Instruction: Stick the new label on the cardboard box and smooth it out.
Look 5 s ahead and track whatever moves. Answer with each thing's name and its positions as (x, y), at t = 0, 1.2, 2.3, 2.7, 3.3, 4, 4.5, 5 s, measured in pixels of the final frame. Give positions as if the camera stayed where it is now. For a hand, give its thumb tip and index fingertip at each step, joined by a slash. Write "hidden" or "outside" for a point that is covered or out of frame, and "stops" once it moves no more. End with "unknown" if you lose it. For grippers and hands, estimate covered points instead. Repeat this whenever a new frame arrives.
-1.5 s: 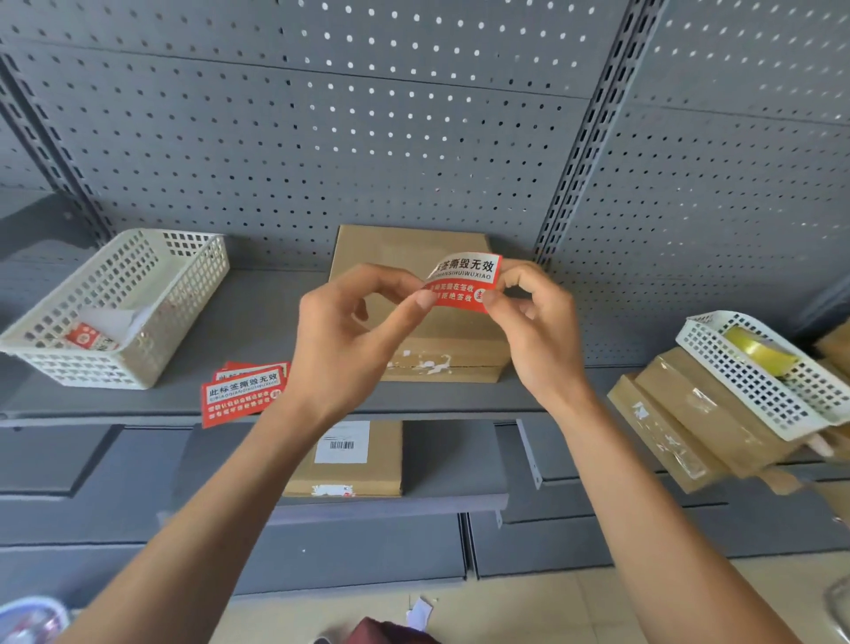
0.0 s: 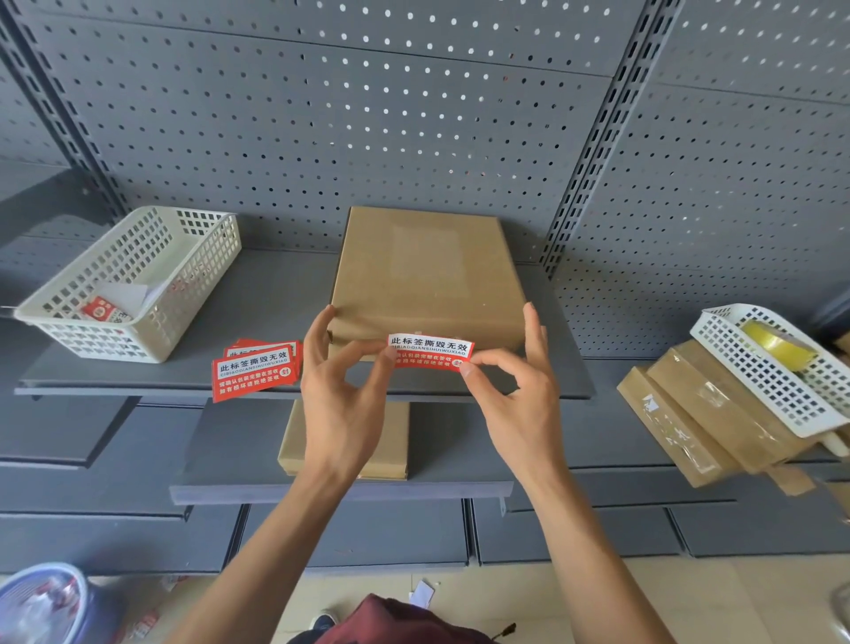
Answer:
red and white seal label: (430, 352) (434, 242) (428, 218) (425, 219) (426, 221) (424, 226) (424, 228) (418, 202)
large flat cardboard box: (428, 283) (429, 240) (431, 223) (428, 224) (429, 226) (427, 228) (428, 230) (428, 217)
left hand: (393, 347)/(398, 345) (393, 234)/(399, 245) (385, 198)/(385, 218) (382, 197)/(382, 216) (386, 199)/(380, 222) (383, 208)/(372, 228) (380, 210)/(365, 218) (393, 209)/(371, 186)
right hand: (462, 366)/(461, 369) (477, 255)/(479, 261) (465, 219)/(467, 235) (462, 218)/(466, 240) (459, 220)/(467, 243) (457, 222)/(469, 246) (460, 230)/(480, 229) (422, 210)/(464, 178)

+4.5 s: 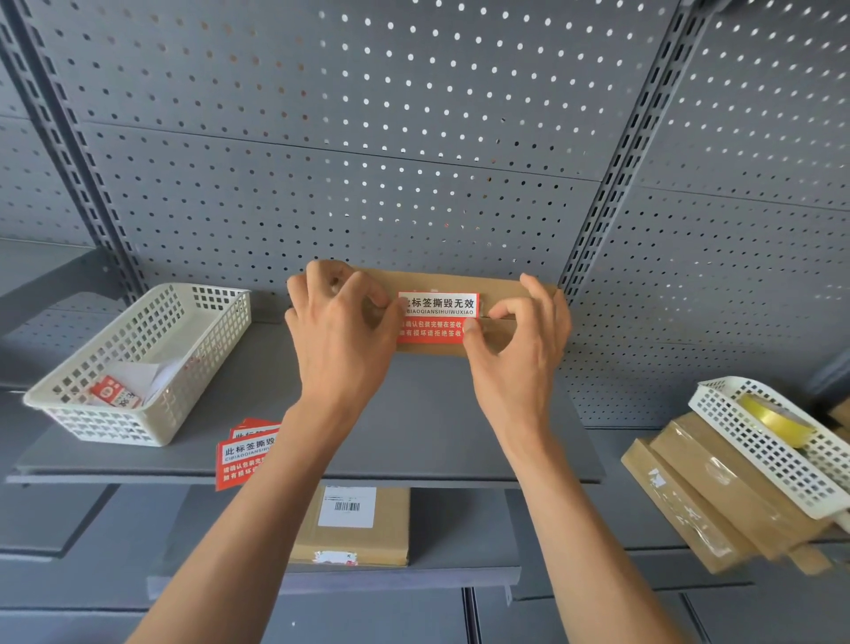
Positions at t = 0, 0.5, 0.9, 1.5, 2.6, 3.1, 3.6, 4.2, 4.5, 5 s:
red and white seal label: (438, 319) (434, 295) (430, 289) (428, 289) (425, 302) (426, 309) (427, 306) (424, 317) stops
large flat cardboard box: (437, 312) (436, 298) (431, 293) (426, 292) (425, 299) (427, 304) (428, 302) (424, 313) stops
left hand: (398, 302)/(383, 308) (411, 302)/(390, 280) (403, 300)/(383, 272) (372, 281)/(364, 248) (395, 270)/(366, 256) (367, 267)/(365, 247) (389, 280)/(368, 241) (381, 279)/(368, 262) (371, 280)/(366, 257) (397, 306)/(361, 255)
right hand: (472, 320)/(492, 320) (438, 303)/(475, 273) (442, 296)/(475, 263) (489, 279)/(503, 258) (460, 271)/(488, 266) (484, 277)/(491, 268) (484, 283)/(497, 260) (467, 283)/(484, 283) (472, 285)/(487, 278) (445, 303)/(489, 270)

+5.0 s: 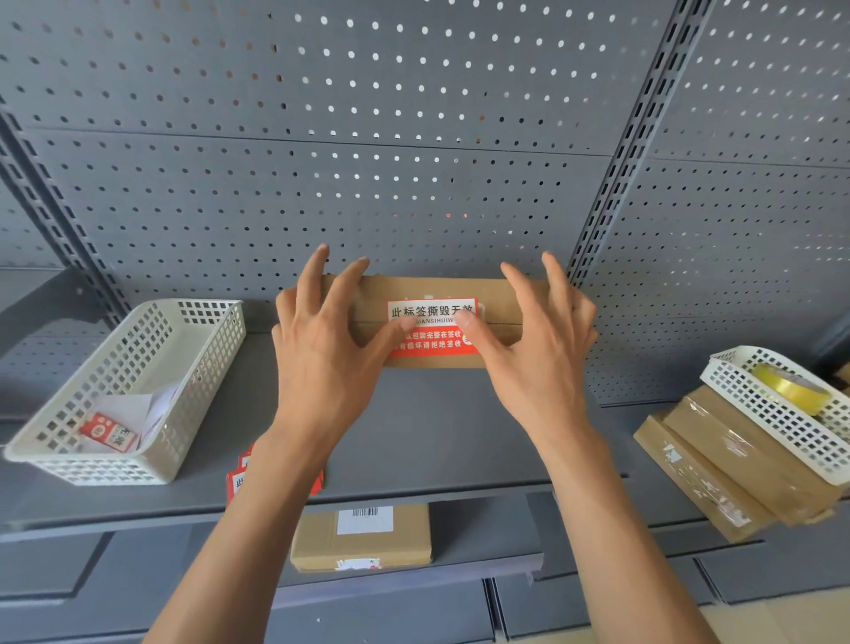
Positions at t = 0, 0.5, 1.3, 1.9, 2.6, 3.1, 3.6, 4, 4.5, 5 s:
red and white seal label: (433, 327) (436, 325) (435, 323) (432, 320) (434, 317) (430, 324) (424, 320) (421, 324) (419, 333) (417, 337)
left hand: (410, 317)/(364, 262) (412, 318)/(366, 258) (427, 350)/(375, 259) (394, 333)/(375, 258) (416, 351)/(376, 257) (421, 351)/(378, 264) (416, 308)/(375, 263) (390, 305)/(371, 264) (384, 300)/(371, 275) (379, 303)/(374, 284)
right hand: (463, 309)/(505, 267) (454, 320)/(505, 261) (437, 340)/(496, 260) (483, 317)/(496, 266) (468, 344)/(491, 263) (452, 339)/(494, 261) (440, 301)/(489, 259) (458, 301)/(483, 264) (440, 299)/(486, 267) (464, 297)/(480, 279)

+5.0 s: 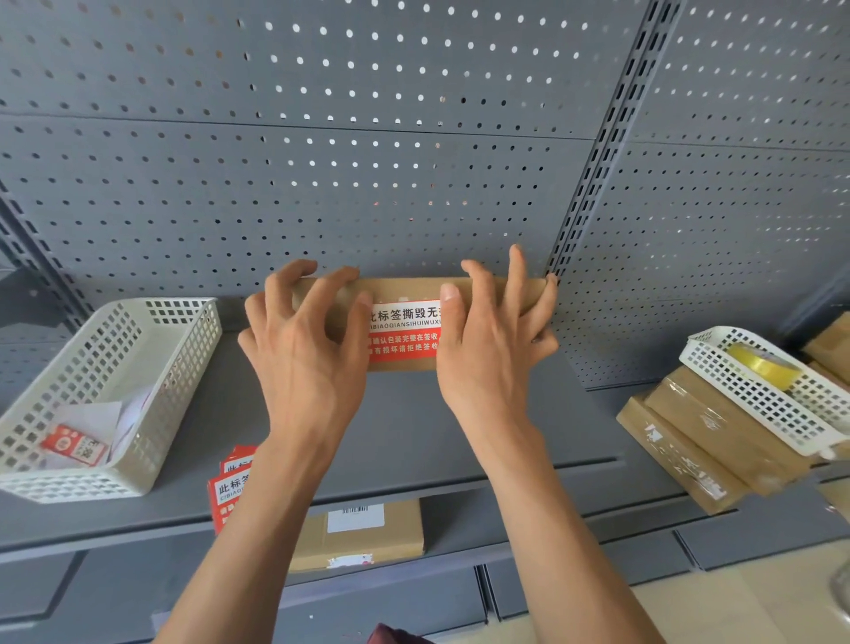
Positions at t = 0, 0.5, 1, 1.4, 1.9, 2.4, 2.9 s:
red and white seal label: (405, 331) (410, 330) (414, 332) (412, 333) (408, 338) (417, 358) (423, 427)
large flat cardboard box: (408, 323) (411, 323) (414, 325) (412, 326) (410, 329) (415, 339) (422, 366)
left hand: (364, 296)/(357, 276) (356, 308)/(352, 269) (399, 357)/(359, 275) (378, 358)/(357, 275) (395, 333)/(360, 277) (365, 356)/(364, 300) (382, 449)/(380, 392)
right hand: (452, 287)/(468, 268) (458, 298)/(472, 262) (431, 349)/(471, 261) (454, 348)/(473, 265) (426, 323)/(464, 268) (480, 350)/(474, 293) (499, 433)/(474, 366)

